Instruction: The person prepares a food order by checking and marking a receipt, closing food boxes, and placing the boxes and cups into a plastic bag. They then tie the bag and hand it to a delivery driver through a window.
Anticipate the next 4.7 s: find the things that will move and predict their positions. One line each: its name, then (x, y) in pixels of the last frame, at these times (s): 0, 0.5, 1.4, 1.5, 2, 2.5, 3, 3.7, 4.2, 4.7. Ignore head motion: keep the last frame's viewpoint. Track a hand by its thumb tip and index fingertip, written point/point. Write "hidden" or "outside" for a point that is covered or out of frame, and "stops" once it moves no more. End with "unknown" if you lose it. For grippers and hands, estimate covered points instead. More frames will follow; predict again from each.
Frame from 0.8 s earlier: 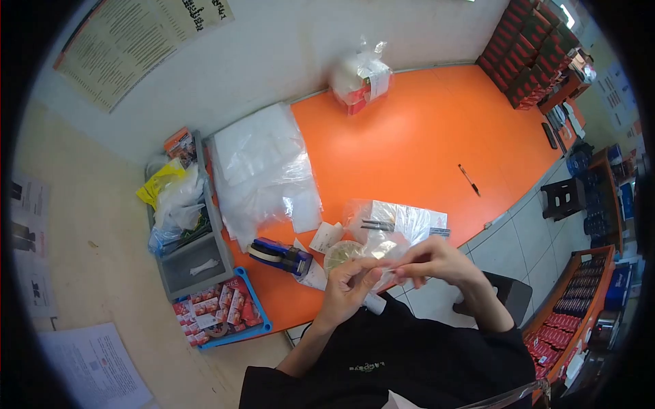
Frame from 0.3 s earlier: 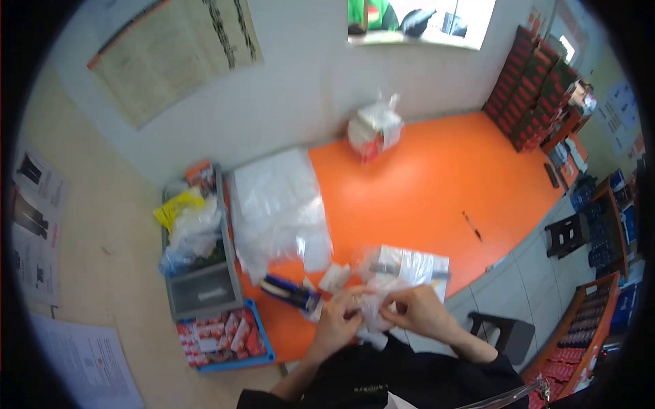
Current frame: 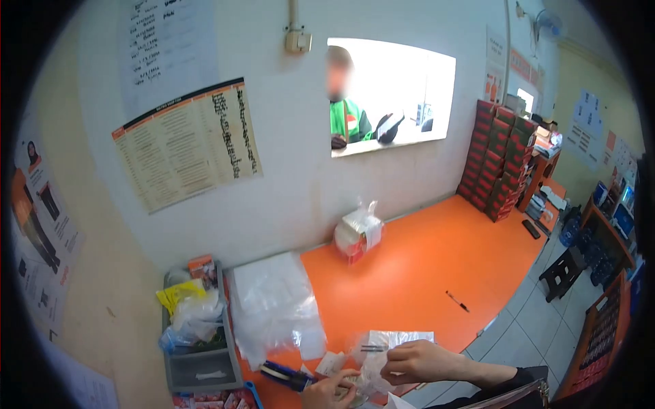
clear plastic bag of food boxes: (397, 350) (397, 350) (397, 350) (397, 350) (397, 350) (397, 350) (403, 341) (403, 115) (397, 119) hidden
clear plastic bag of yellow drink cups: (358, 387) (353, 378) (339, 371) (338, 371) (336, 372) (350, 376) (363, 376) (368, 117) (358, 121) hidden
left hand: (349, 386)/(351, 370) (360, 374)/(356, 369) (358, 375)/(355, 370) (358, 375)/(355, 370) (357, 375)/(355, 370) (370, 395)/(358, 382) (378, 379)/(351, 355) (373, 106)/(346, 98) (367, 120)/(345, 108) (324, 365)/(319, 370)
right hand: (388, 381)/(382, 375) (370, 373)/(366, 367) (363, 371)/(359, 363) (364, 370)/(360, 362) (367, 375)/(363, 368) (384, 384)/(384, 382) (411, 326)/(405, 318) (413, 77)/(414, 72) (411, 134)/(417, 122) (400, 348)/(395, 346)

